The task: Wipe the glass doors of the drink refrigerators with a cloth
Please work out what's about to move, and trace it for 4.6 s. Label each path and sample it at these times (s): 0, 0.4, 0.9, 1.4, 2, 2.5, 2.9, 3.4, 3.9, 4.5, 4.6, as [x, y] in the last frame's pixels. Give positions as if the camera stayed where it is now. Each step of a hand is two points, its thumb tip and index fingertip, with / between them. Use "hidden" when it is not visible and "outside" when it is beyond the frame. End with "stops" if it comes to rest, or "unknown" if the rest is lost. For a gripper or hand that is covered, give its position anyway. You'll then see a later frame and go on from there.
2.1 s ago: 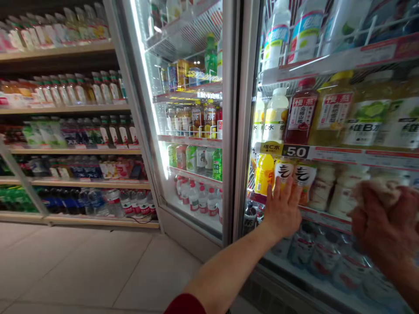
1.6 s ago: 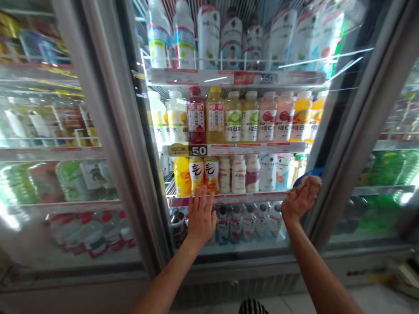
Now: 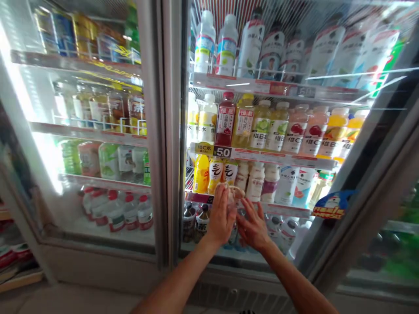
small whitish cloth: [230, 195] [215, 166] [205, 160] [237, 176] [207, 129] [243, 140] [245, 137] [271, 132] [297, 127] hidden hidden
left hand: [234, 207]/[230, 188] [220, 181]/[225, 170] [216, 177]/[218, 163] [228, 178]/[238, 169] [216, 151]/[224, 135] [238, 151]/[252, 141] [239, 145]/[254, 131] [261, 161]/[277, 156] [296, 147]/[312, 137] [352, 183]/[360, 182] [356, 183]/[365, 180]
right hand: [240, 215]/[234, 203] [280, 189]/[287, 175] [277, 192]/[287, 179] [280, 177]/[287, 162] [281, 175]/[288, 160] [284, 166]/[292, 150] [285, 166]/[292, 150] [291, 167]/[303, 149] [334, 174]/[351, 156] [381, 190]/[405, 171] [385, 192]/[410, 173]

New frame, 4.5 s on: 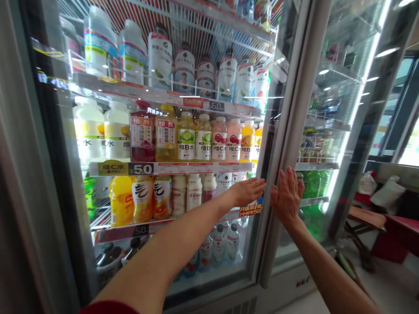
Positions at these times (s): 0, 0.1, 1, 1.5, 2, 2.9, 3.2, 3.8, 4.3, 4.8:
small whitish cloth: hidden hidden [206, 187] [160, 232] [103, 191] [122, 148] [113, 107] [185, 121] [213, 90] [254, 112]
left hand: [258, 184]/[264, 181] [260, 183]/[266, 179] [206, 210]/[217, 204] [155, 228]/[169, 224] [102, 207]/[117, 197] [120, 158]/[130, 140] [130, 132]/[138, 110] [177, 123]/[193, 111] [220, 110]/[229, 100] [253, 119]/[261, 113]
right hand: [274, 186]/[281, 169] [276, 187]/[284, 170] [229, 205]/[231, 188] [204, 200]/[203, 183] [181, 199]/[174, 181] [192, 177]/[193, 157] [205, 172]/[208, 153] [221, 155]/[226, 135] [252, 149]/[261, 130] [281, 152]/[295, 132]

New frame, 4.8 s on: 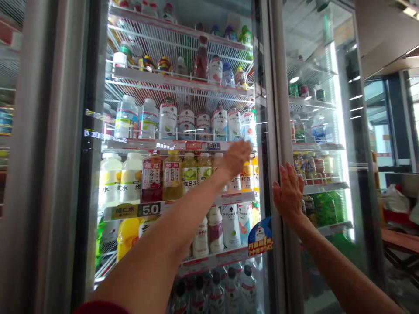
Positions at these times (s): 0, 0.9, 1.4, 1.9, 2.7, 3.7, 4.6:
small whitish cloth: [245, 150] [139, 147] [110, 161] [135, 270] [132, 302] [144, 269] [245, 273]
left hand: [245, 156]/[251, 150] [138, 151]/[147, 138] [115, 176]/[125, 160] [126, 269]/[141, 260] [126, 306]/[143, 299] [142, 296]/[139, 268] outside/[118, 303]
right hand: [275, 183]/[282, 165] [219, 177]/[222, 158] [192, 183]/[190, 162] [181, 217]/[175, 197] [177, 283]/[170, 260] [138, 298]/[139, 269] [230, 282]/[231, 266]

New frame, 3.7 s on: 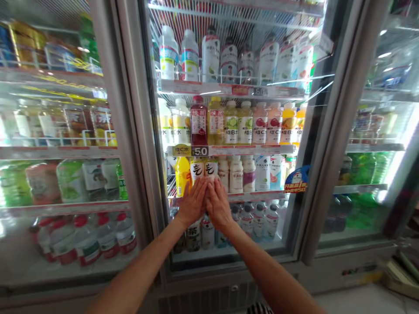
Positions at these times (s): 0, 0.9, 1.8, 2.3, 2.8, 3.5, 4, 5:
small whitish cloth: [208, 185] [283, 199] [232, 195] [259, 178] [273, 165] [197, 187] [174, 176] [174, 164]
left hand: [208, 201]/[206, 183] [196, 217]/[195, 201] [188, 218]/[182, 201] [182, 212]/[174, 196] [191, 194]/[184, 177] [181, 197]/[174, 180] [161, 199]/[149, 181] [166, 169]/[153, 147]
right hand: [208, 200]/[207, 183] [267, 205]/[272, 193] [237, 202]/[230, 192] [255, 187]/[255, 175] [266, 173]/[266, 161] [211, 189]/[199, 182] [179, 190]/[166, 182] [186, 163]/[170, 157]

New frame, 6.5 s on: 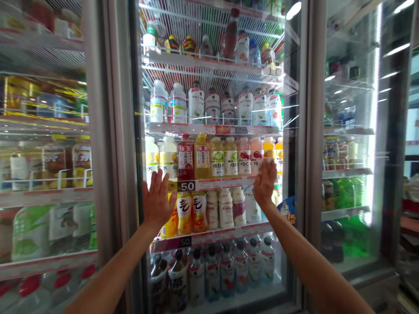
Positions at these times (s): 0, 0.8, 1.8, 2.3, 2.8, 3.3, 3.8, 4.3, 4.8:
small whitish cloth: [267, 166] [230, 145] [145, 159] [213, 115] [277, 134] [252, 127] [199, 124] [179, 109] [177, 110]
left hand: [175, 191]/[168, 174] [166, 182]/[160, 164] [137, 176]/[125, 153] [142, 168]/[130, 144] [171, 152]/[167, 134] [181, 149]/[176, 128] [167, 143]/[162, 124] [141, 139]/[131, 115] [143, 147]/[134, 124]
right hand: [262, 177]/[266, 163] [227, 159]/[227, 142] [161, 165]/[141, 154] [206, 132]/[200, 115] [263, 138]/[268, 124] [255, 138]/[252, 124] [213, 133]/[203, 117] [181, 126]/[167, 107] [178, 137]/[162, 121]

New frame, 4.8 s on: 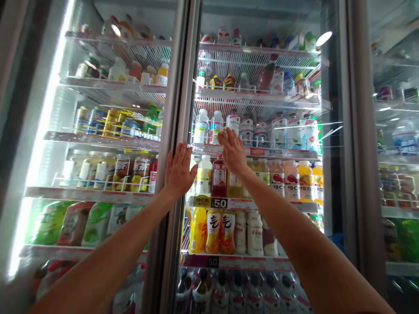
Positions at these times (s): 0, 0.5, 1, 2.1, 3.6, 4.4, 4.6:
small whitish cloth: [224, 136] [236, 177] [255, 201] [302, 226] [197, 264] [255, 272] [275, 240]
left hand: [196, 166]/[193, 147] [216, 193]/[216, 176] [236, 207]/[238, 190] [263, 249]/[266, 230] [188, 287]/[191, 262] [223, 292]/[227, 266] [238, 289]/[241, 264]
right hand: [221, 158]/[211, 144] [242, 189]/[232, 179] [266, 204]/[256, 193] [306, 238]/[303, 223] [202, 276]/[192, 265] [262, 274]/[250, 259] [277, 267]/[271, 251]

